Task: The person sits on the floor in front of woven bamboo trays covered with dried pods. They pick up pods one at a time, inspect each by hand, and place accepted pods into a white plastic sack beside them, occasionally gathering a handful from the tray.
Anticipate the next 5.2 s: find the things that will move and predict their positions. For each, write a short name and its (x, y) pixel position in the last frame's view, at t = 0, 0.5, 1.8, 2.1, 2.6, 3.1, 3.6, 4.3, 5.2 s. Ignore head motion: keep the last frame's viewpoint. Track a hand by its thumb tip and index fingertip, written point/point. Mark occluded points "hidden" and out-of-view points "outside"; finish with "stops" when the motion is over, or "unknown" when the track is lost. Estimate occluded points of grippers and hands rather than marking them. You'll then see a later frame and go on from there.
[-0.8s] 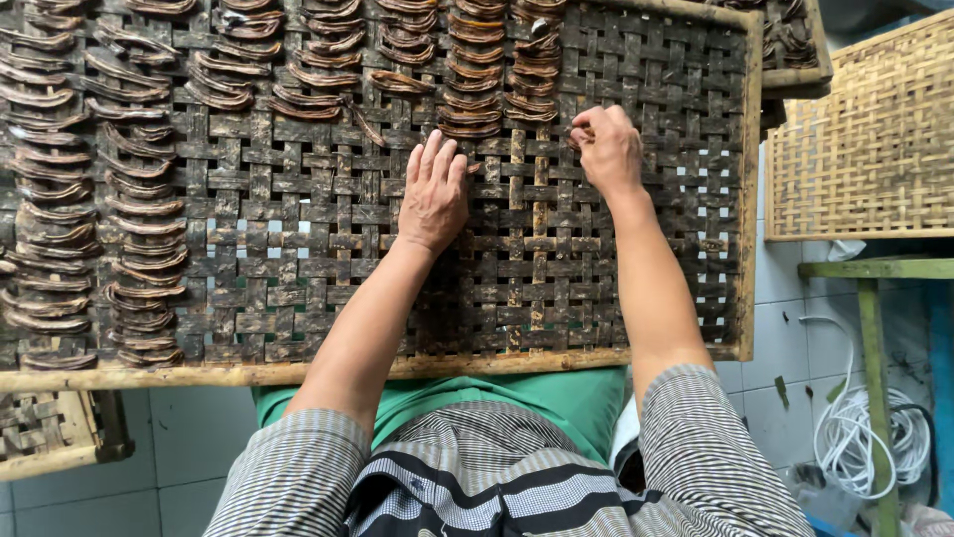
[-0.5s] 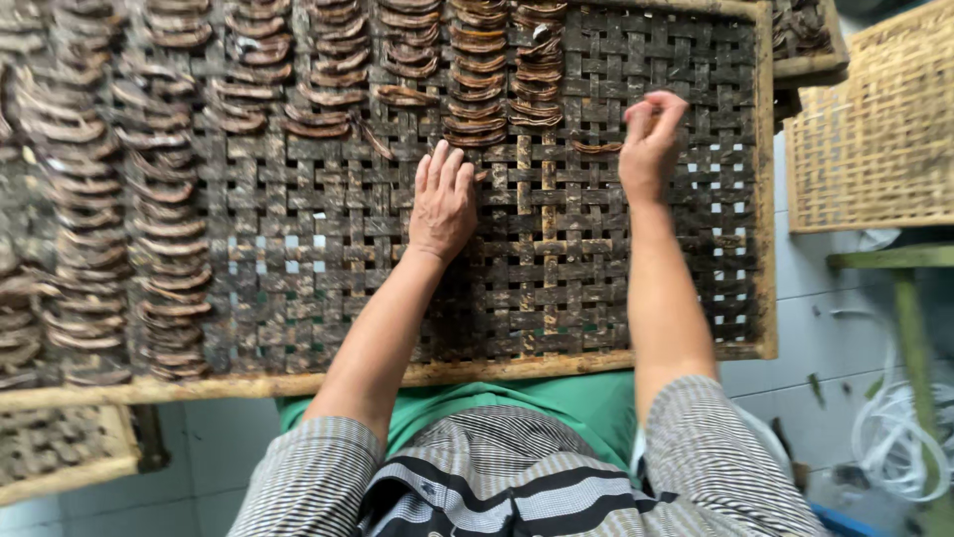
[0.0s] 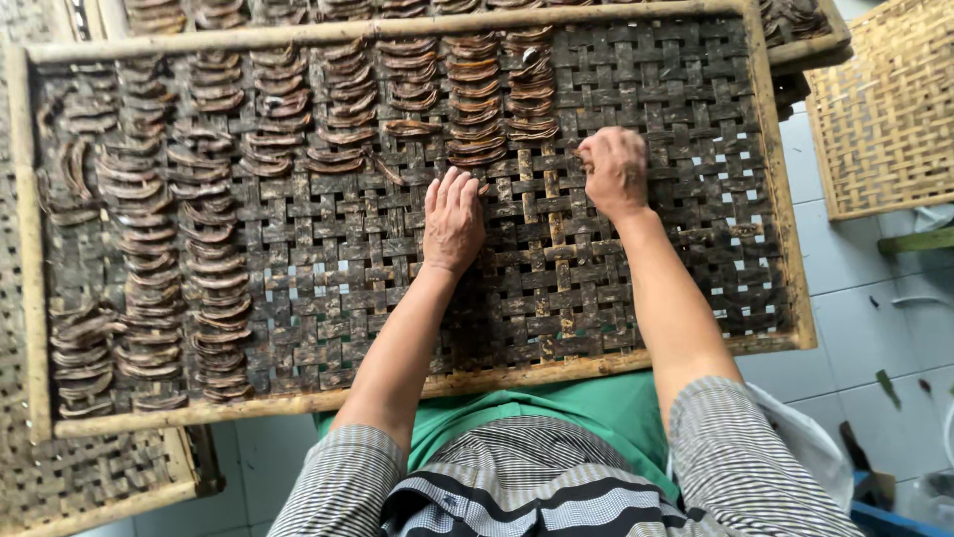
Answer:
single curved dried pod: (584, 155) (646, 158) hidden hidden hidden hidden hidden hidden hidden
handful of dried pods: (471, 54) (471, 54) (471, 54) (476, 52) (484, 50) (479, 53) (471, 42) (516, 254) (473, 319)
left hand: (476, 198)/(474, 177) (493, 194)/(488, 169) (477, 172)/(475, 152) (476, 62)/(483, 36) (478, 57)/(484, 34) (478, 83)/(481, 54) (471, 44)/(471, 23) (511, 250)/(518, 245) (456, 306)/(471, 291)
right hand: (587, 146)/(584, 146) (655, 141)/(660, 144) (733, 334)/(734, 324) (594, 244)/(601, 224) (592, 250)/(600, 232) (592, 251)/(599, 237) (590, 251)/(598, 237) (518, 265)/(524, 252) (483, 310)/(482, 297)

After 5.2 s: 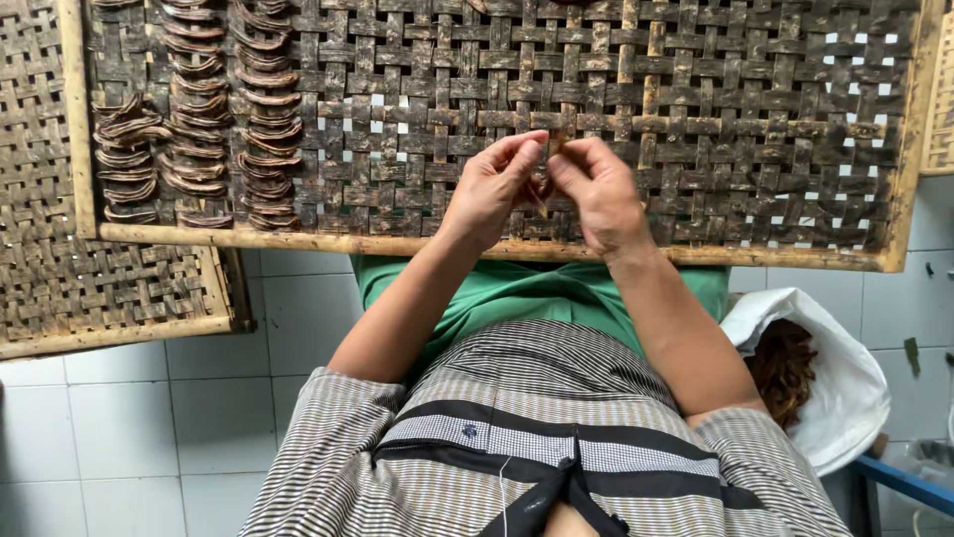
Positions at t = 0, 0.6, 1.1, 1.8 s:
handful of dried pods: (543, 170) (563, 172) (685, 56) outside
left hand: (530, 148)/(545, 139) (540, 147)/(563, 142) (519, 46)/(533, 46) (538, 39)/(536, 31)
right hand: (558, 158)/(556, 147) (555, 174)/(568, 163) (699, 45)/(701, 40) outside

